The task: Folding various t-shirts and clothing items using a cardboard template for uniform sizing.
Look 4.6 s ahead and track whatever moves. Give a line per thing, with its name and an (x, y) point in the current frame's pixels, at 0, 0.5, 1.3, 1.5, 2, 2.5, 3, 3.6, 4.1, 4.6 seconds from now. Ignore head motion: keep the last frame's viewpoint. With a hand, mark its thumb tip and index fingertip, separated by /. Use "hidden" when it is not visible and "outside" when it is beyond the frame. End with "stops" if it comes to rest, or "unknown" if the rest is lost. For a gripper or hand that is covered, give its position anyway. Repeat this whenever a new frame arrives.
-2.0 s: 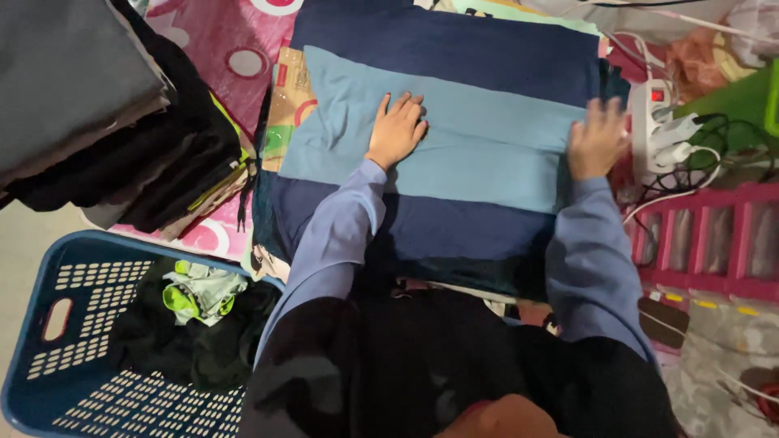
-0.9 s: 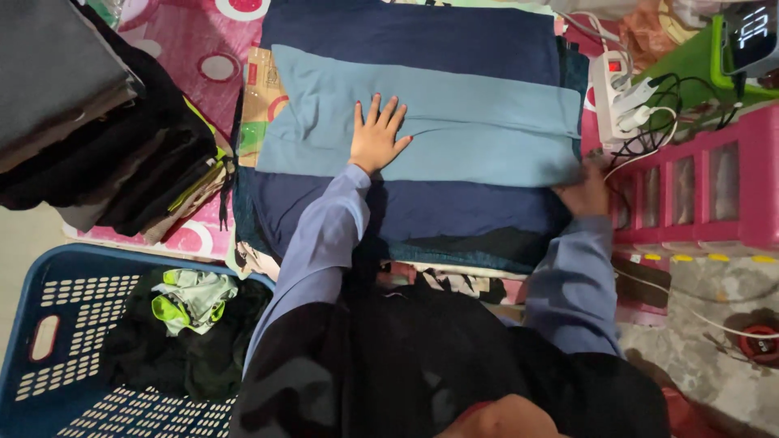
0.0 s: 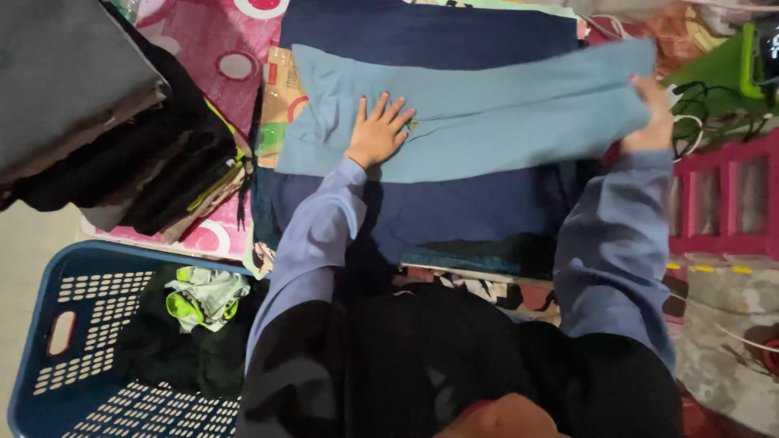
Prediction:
light blue polo shirt: (456, 119) (348, 112) (337, 99) (341, 97) (409, 133) (412, 140) (411, 142) (409, 141) (410, 140) (413, 135)
printed cardboard folding template: (279, 105) (279, 105) (273, 30) (281, 23) hidden hidden hidden hidden (398, 54) (400, 47)
left hand: (406, 134)/(413, 108) (407, 134)/(407, 107) (335, 150)/(312, 151) (323, 129)/(299, 122) (391, 166)/(370, 132) (361, 115)/(341, 94) (344, 99)/(356, 75) (376, 81)/(384, 69) (351, 78)/(354, 64) (345, 63)/(350, 51)

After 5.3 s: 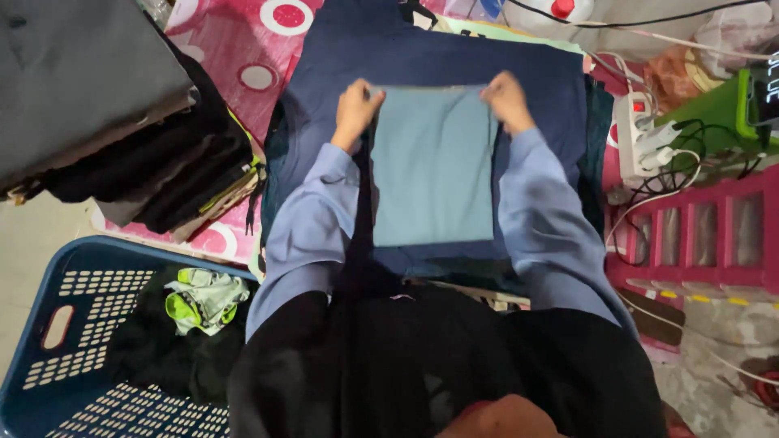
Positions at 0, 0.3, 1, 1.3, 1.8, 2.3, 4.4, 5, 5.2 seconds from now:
light blue polo shirt: (433, 165) (451, 53) (417, 132) (415, 133) (413, 131) (412, 133) (29, 34) (57, 58) (57, 71)
printed cardboard folding template: (432, 89) (426, 125) (414, 200) (413, 198) (403, 202) (411, 202) (73, 114) (69, 115) (77, 133)
left hand: (384, 89)/(368, 88) (357, 84)/(356, 54) (361, 167)/(352, 163) (359, 165)/(353, 154) (369, 204)/(375, 211) (392, 184)/(376, 172) (8, 134)/(2, 110) outside outside
right hand: (483, 89)/(493, 87) (542, 71)/(562, 49) (466, 177)/(469, 178) (471, 171)/(467, 175) (464, 173)/(468, 172) (461, 178)/(453, 179) outside (98, 11)/(88, 3) (111, 32)/(104, 32)

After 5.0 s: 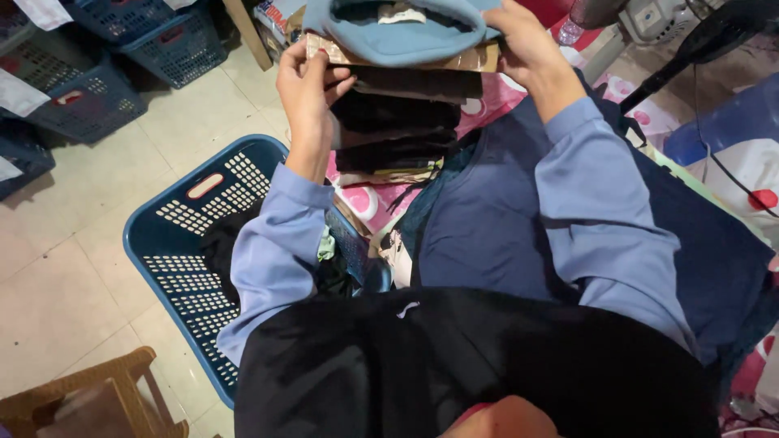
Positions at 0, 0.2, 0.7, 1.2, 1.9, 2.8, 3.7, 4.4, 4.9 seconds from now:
light blue polo shirt: (402, 24) (391, 32) (398, 37) (401, 42) (410, 67) (401, 84) stops
printed cardboard folding template: (402, 64) (390, 77) (379, 62) (382, 73) (541, 258) (530, 213) (523, 207) (521, 198) (521, 173)
navy blue t-shirt: (536, 225) (536, 225) (536, 225) (536, 225) (536, 225) (536, 225) (536, 225) (625, 255) (623, 238)
left hand: (319, 51)/(313, 42) (316, 63)/(308, 55) (300, 15)/(296, 14) (334, 46)/(330, 17) (330, 64)/(318, 36) (453, 208)/(446, 194) (439, 204)/(437, 194) (418, 250)/(419, 258) (476, 201)/(473, 199)
right hand: (479, 17)/(473, 9) (467, 32)/(458, 29) (441, 68)/(442, 56) (452, 88)/(449, 69) (646, 280)/(641, 275) (568, 270)/(580, 259) (566, 256)/(583, 242) (494, 234)/(490, 194) (506, 201)/(503, 183)

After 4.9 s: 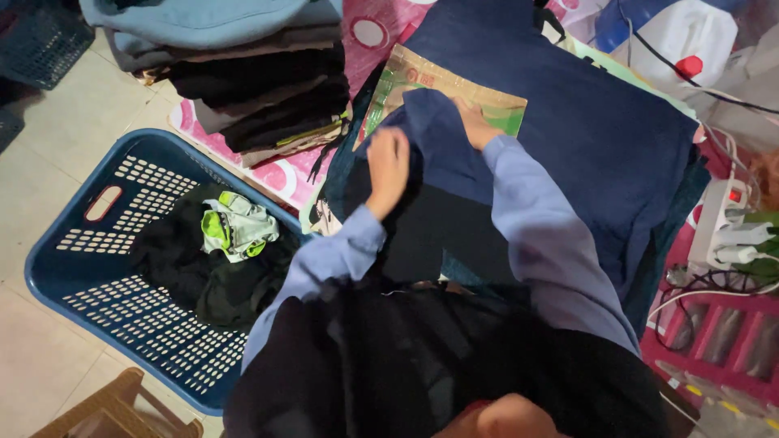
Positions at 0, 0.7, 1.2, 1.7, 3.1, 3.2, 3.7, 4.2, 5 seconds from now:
printed cardboard folding template: (448, 95) (400, 81) stops
navy blue t-shirt: (548, 140) (547, 154) (545, 167) (538, 157) (556, 141) (555, 132) (555, 106) (499, 105) (539, 168)
left hand: (404, 138)/(401, 136) (423, 141)/(418, 115) (417, 146)/(413, 122) (414, 143)/(410, 117) (419, 137)/(419, 110) (420, 135)/(420, 107) (422, 125)/(431, 99) (423, 124)/(433, 98) (410, 129)/(413, 108)
right hand: (439, 130)/(433, 110) (453, 154)/(462, 127) (625, 296)/(621, 275) (660, 216)/(654, 232) (481, 113)/(486, 96) (479, 100)/(482, 85) (471, 41)/(473, 20) (518, 13)/(526, 12) (463, 218)/(460, 210)

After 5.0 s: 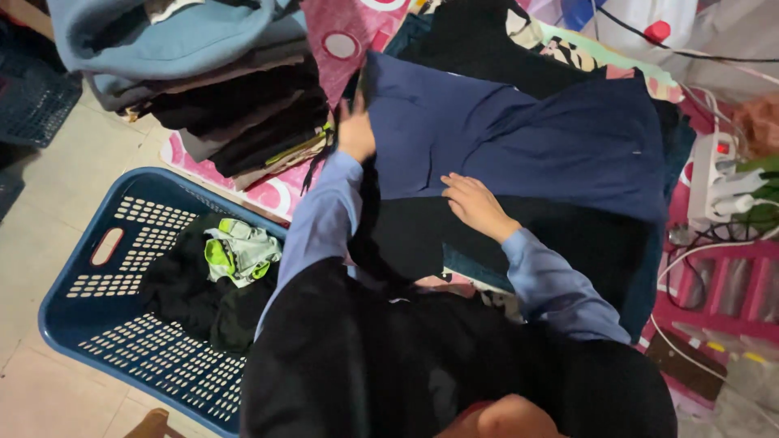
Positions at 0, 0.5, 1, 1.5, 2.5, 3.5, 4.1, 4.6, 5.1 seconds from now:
navy blue t-shirt: (511, 140) (506, 145) (501, 146) (508, 141) (477, 145) (471, 142) (478, 139) stops
left hand: (386, 124)/(386, 104) (373, 163)/(365, 168) (373, 160)/(370, 157) (374, 128)/(369, 136) (430, 146)/(434, 122) (429, 139)/(433, 114) stops
right hand: (450, 203)/(445, 195) (456, 174)/(459, 169) (448, 163)/(449, 166) (453, 140)/(460, 152) (651, 150)/(652, 150) (628, 132)/(635, 140) (623, 156)/(639, 148) (637, 154)/(644, 160) (626, 168)/(632, 175)

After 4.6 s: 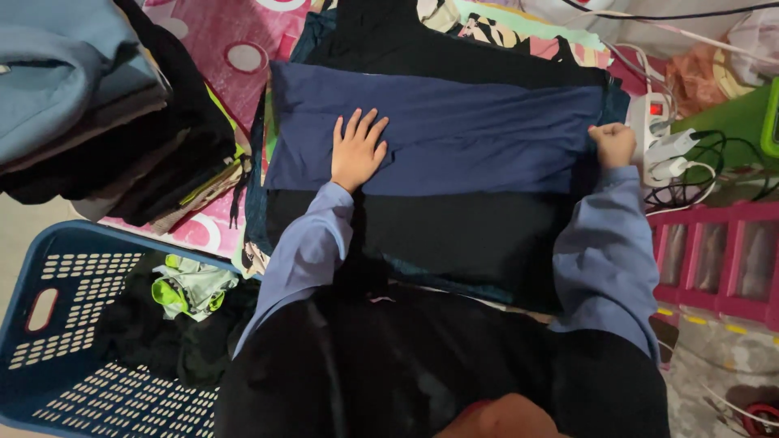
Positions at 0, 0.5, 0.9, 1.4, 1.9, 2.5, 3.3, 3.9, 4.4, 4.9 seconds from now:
navy blue t-shirt: (436, 134) (433, 135) (432, 131) (433, 135) (436, 135) (435, 136) (434, 133) (405, 130) (404, 131) (398, 127)
right hand: (590, 125)/(597, 130) (582, 139)/(589, 145) (613, 134)/(615, 141) (605, 98)/(606, 98) (615, 182)/(607, 190) (605, 177)/(596, 175) (594, 140)/(580, 129) (485, 176)/(489, 142) (540, 135)/(539, 121) (528, 116)/(509, 101)

